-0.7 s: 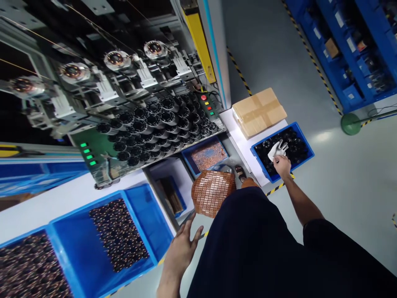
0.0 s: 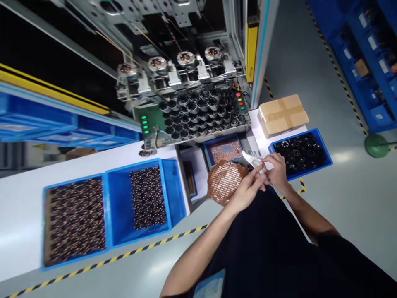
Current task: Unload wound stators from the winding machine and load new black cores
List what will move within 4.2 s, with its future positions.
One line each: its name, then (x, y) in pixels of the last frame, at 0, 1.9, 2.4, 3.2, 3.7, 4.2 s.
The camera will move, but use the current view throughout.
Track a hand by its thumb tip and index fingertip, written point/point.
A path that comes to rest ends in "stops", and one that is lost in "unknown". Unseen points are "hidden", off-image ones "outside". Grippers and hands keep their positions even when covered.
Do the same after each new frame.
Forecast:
white work glove: (257, 165) outside outside hidden hidden outside
right hand: (262, 163)/(263, 163) outside (89, 296)/outside outside outside outside

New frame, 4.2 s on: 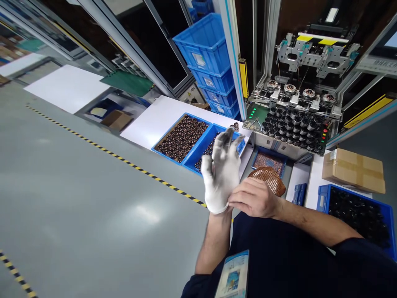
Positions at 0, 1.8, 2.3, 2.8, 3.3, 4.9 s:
white work glove: (221, 174) (259, 216) (245, 198) (225, 173) (272, 149) (244, 127)
right hand: (227, 205)/(230, 202) (254, 204)/(259, 206) (214, 230)/(221, 206) (223, 196)/(233, 191) (278, 184)/(270, 179) (262, 116)/(263, 111)

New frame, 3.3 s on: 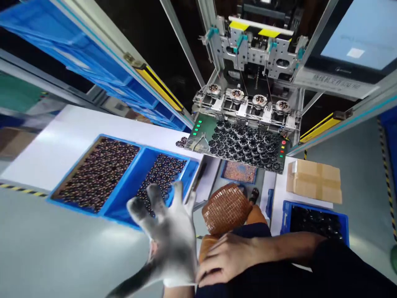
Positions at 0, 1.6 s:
white work glove: (171, 240) (179, 157)
left hand: (162, 215)/(177, 173) (187, 145)/(191, 146)
right hand: (196, 280)/(190, 266) (190, 149)/(196, 137)

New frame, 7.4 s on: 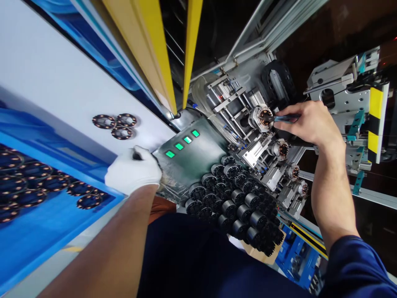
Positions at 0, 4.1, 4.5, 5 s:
white work glove: (133, 171) hidden hidden (106, 239)

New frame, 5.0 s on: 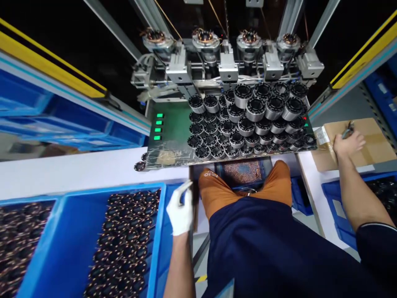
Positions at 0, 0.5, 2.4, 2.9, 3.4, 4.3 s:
white work glove: (181, 209) (150, 163) hidden (146, 163) (144, 119) (141, 26)
blue-handled wire cutters: (348, 131) (347, 131) (339, 146) (340, 145) (344, 143) hidden
left hand: (188, 189)/(191, 182) (148, 149)/(139, 146) unknown
right hand: (337, 138)/(354, 132) (336, 136)/(353, 132) (337, 146)/(341, 141) (335, 144)/(340, 141) (349, 138)/(352, 134) (219, 38)/(223, 42)

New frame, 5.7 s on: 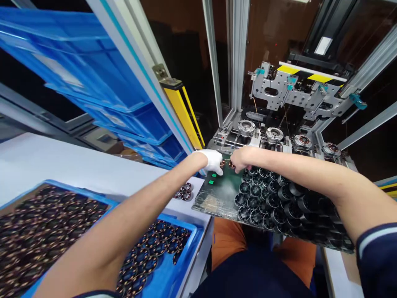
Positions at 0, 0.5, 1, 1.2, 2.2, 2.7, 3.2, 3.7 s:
white work glove: (211, 161) (213, 168) (230, 145) (270, 135) (289, 136) (282, 111) (186, 185) (209, 178)
copper-wound stator: (232, 164) (237, 170) stops
copper-wound stator: (302, 140) (302, 140) (302, 140) (302, 140) (298, 140) (298, 116) (202, 187) (224, 178)
copper-wound stator: (331, 148) (331, 148) (331, 148) (331, 148) hidden (332, 133) (223, 183) (235, 182)
left hand: (220, 175)/(213, 168) (225, 174)/(224, 171) (250, 154)/(251, 149) (286, 145)/(286, 140) (296, 150)/(292, 139) (294, 133)/(285, 122) (202, 198)/(194, 192) (221, 182)/(221, 177)
right hand: (237, 171)/(243, 170) (251, 167)/(246, 162) (335, 148)/(335, 141) (340, 153)/(334, 151) unknown

